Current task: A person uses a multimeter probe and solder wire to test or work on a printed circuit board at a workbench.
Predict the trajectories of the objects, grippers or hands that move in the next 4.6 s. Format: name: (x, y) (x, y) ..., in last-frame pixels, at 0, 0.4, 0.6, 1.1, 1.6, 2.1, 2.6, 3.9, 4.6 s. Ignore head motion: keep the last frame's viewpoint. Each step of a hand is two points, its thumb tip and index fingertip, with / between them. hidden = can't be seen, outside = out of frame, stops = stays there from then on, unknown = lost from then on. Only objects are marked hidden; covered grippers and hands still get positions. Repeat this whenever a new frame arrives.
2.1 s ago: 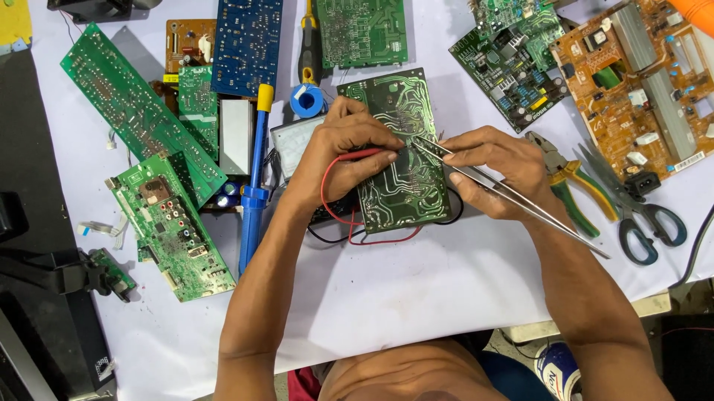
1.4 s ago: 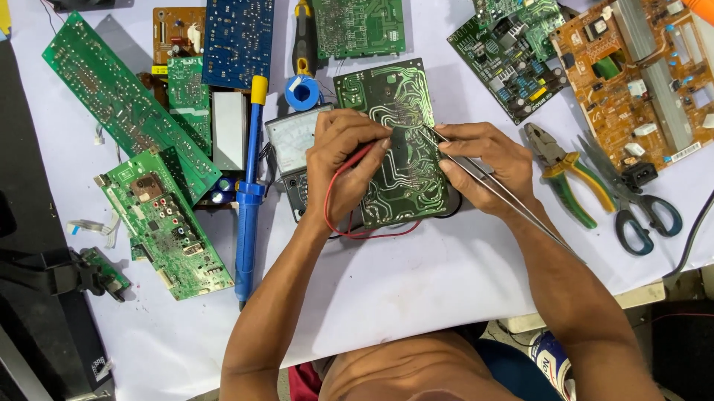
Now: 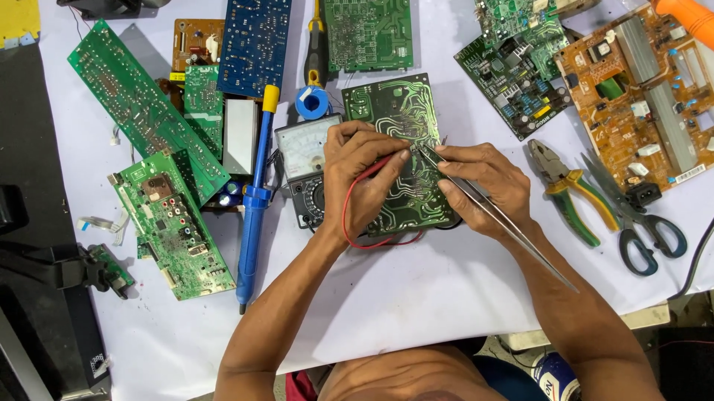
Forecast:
red multimeter probe: (379, 166) (379, 167) (379, 164) (380, 165) (385, 169) (390, 176) (385, 168) (390, 175) (386, 170)
left hand: (406, 153)/(408, 145) (406, 157)/(408, 150) (406, 154)/(407, 148) (407, 153)/(409, 147) (413, 159)/(413, 152) (418, 166)/(420, 160) (413, 160)/(413, 151) (422, 167)/(420, 160) (413, 160)/(416, 154)
right hand: (441, 180)/(440, 167) (440, 170)/(439, 157) (442, 170)/(441, 156) (439, 174)/(439, 158) (441, 167)/(442, 152) (448, 171)/(450, 159) (444, 170)/(445, 156) (447, 168)/(448, 154) (447, 176)/(445, 164)

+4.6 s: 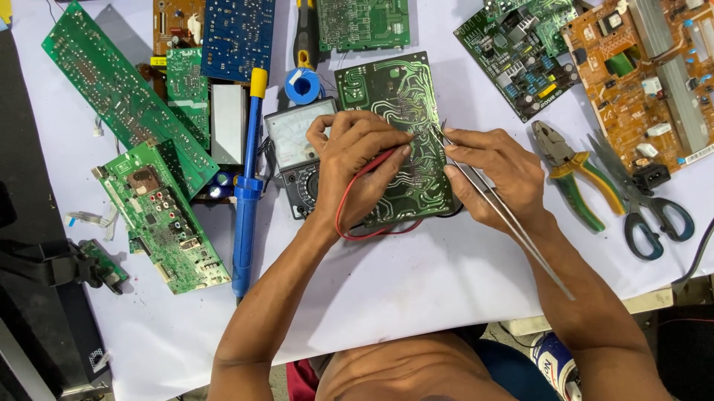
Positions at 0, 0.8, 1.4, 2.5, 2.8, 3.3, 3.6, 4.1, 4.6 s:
long metal tweezers: (503, 211) (519, 216) (530, 221) (494, 204) (493, 203) (491, 202) (487, 204) (496, 199) (492, 199)
red multimeter probe: (382, 158) (386, 171) (384, 178) (381, 160) stops
left hand: (411, 147)/(413, 141) (417, 164)/(417, 160) (414, 174)/(415, 174) (412, 151)/(413, 143) (405, 144)/(407, 137) (413, 147)/(415, 136) (406, 141)/(408, 131) (405, 146)/(408, 138) (409, 149)/(413, 138)
right hand: (447, 163)/(445, 150) (451, 169)/(450, 159) (459, 184)/(453, 173) (439, 161)/(438, 143) (445, 155)/(442, 136) (439, 157)/(440, 138) (434, 161)/(435, 141) (442, 154)/(444, 135) (439, 157)/(441, 138)

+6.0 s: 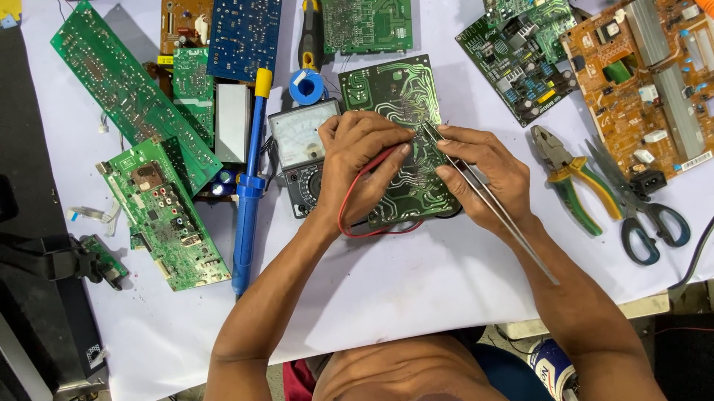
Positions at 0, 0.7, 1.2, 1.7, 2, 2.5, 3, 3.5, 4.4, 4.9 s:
long metal tweezers: (491, 204) (494, 198) (504, 207) (527, 212) (538, 212) (543, 210) (537, 212) (517, 224) (509, 232) (515, 234)
red multimeter probe: (383, 156) (381, 153) (379, 158) (381, 169) (384, 170) (378, 180) (385, 176) (388, 184) stops
left hand: (409, 146)/(414, 134) (407, 143)/(412, 134) (407, 150)/(413, 143) (412, 167)/(415, 161) (411, 168)/(416, 162) (409, 183)/(413, 179) (415, 181)/(416, 167) (419, 182)/(419, 174) (415, 189)/(413, 182) (415, 186)/(417, 174)
right hand: (439, 162)/(439, 142) (441, 160)/(445, 141) (444, 163)/(447, 146) (455, 172)/(454, 160) (461, 178)/(458, 170) (468, 186)/(460, 175) (463, 187)/(456, 178) (454, 195)/(451, 180) (448, 198)/(444, 186) (456, 198)/(448, 185)

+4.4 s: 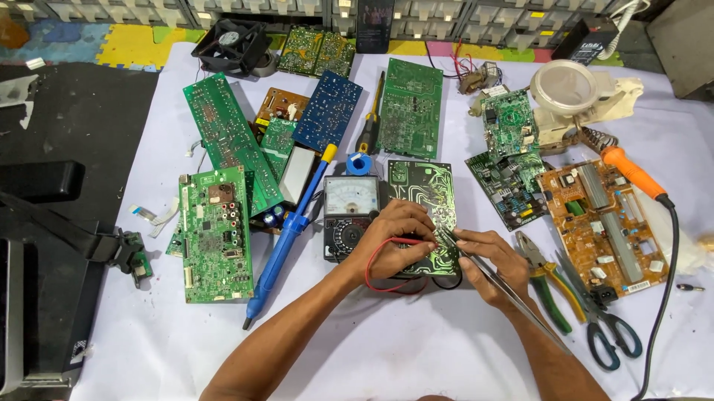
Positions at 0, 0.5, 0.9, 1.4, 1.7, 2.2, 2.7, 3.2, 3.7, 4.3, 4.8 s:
long metal tweezers: (504, 290) (508, 293) (507, 289) (506, 289) (504, 291) (500, 286) (505, 291) (500, 284) (501, 288) (514, 274) (501, 278)
red multimeter probe: (408, 242) (412, 237) (414, 240) (411, 237) (409, 238) (411, 234) (407, 234) (406, 230) (407, 225) stops
left hand: (434, 246)/(433, 241) (436, 241)/(438, 234) (438, 245)/(437, 240) (434, 242)/(435, 237) (436, 244)/(435, 238) (432, 235)/(434, 228) (428, 235)/(430, 228) (428, 227)/(429, 218) (426, 222)/(427, 213) (428, 218)/(431, 209) (432, 223)/(432, 216)
right hand: (459, 257)/(457, 247) (464, 258)/(460, 247) (467, 257)/(461, 243) (464, 255)/(460, 242) (462, 258)/(457, 244) (461, 253)/(459, 239) (464, 251)/(461, 237) (461, 253)/(460, 235) (458, 256)/(455, 238) (468, 235)/(464, 227) (461, 244)/(458, 230)

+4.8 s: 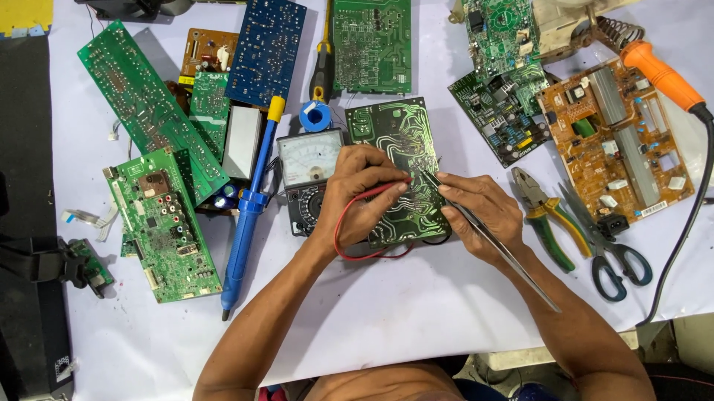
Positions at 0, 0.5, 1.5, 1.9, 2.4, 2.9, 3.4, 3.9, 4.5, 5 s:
long metal tweezers: (491, 241) (493, 226) (485, 229) (488, 231) (484, 225) (493, 215) (496, 220) (496, 215) (468, 236) (468, 236)
red multimeter probe: (382, 189) (379, 181) (384, 186) (385, 180) (389, 184) (379, 178) (375, 173) (378, 175) (384, 184) (379, 185)
black multimeter probe: hidden hidden hidden hidden hidden hidden hidden hidden (444, 176) (451, 192)
left hand: (406, 184)/(406, 175) (401, 175)/(401, 162) (405, 178)/(407, 165) (404, 175)/(406, 162) (410, 180)/(412, 166) (402, 171)/(405, 159) (398, 165)/(399, 154) (402, 167)/(404, 160) (406, 173)/(407, 164) (399, 174)/(402, 161)
right hand: (443, 205)/(438, 189) (437, 187)/(434, 175) (440, 190)/(435, 176) (440, 191)/(434, 178) (436, 186)/(432, 169) (438, 174)/(436, 162) (439, 175)/(435, 166) (438, 177)/(436, 168) (496, 179)/(470, 167) (462, 178)/(454, 183)

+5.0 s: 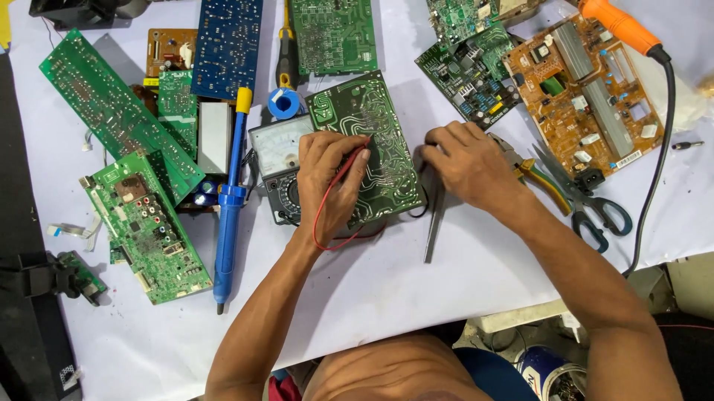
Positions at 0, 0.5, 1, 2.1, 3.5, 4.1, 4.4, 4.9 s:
red multimeter probe: (348, 163) (353, 148) (353, 134) (354, 141) (355, 142) (354, 144) (356, 147) (352, 155)
black multimeter probe: (424, 164) (469, 133) (438, 126) (428, 131) (447, 128) (436, 136) (450, 131) (454, 134)
left hand: (367, 149)/(368, 136) (376, 135)/(375, 126) (371, 121)/(373, 109) (374, 130)/(377, 116) (377, 131)/(378, 122) (375, 132)/(378, 122) (378, 137)/(381, 128) (376, 141)/(378, 140)
right hand: (433, 148)/(427, 155) (431, 119)/(431, 108) (405, 112)/(403, 108) (400, 119)/(400, 114) (416, 117)/(412, 112) (405, 124)/(402, 119) (418, 120)/(416, 120) (416, 128)/(415, 128)

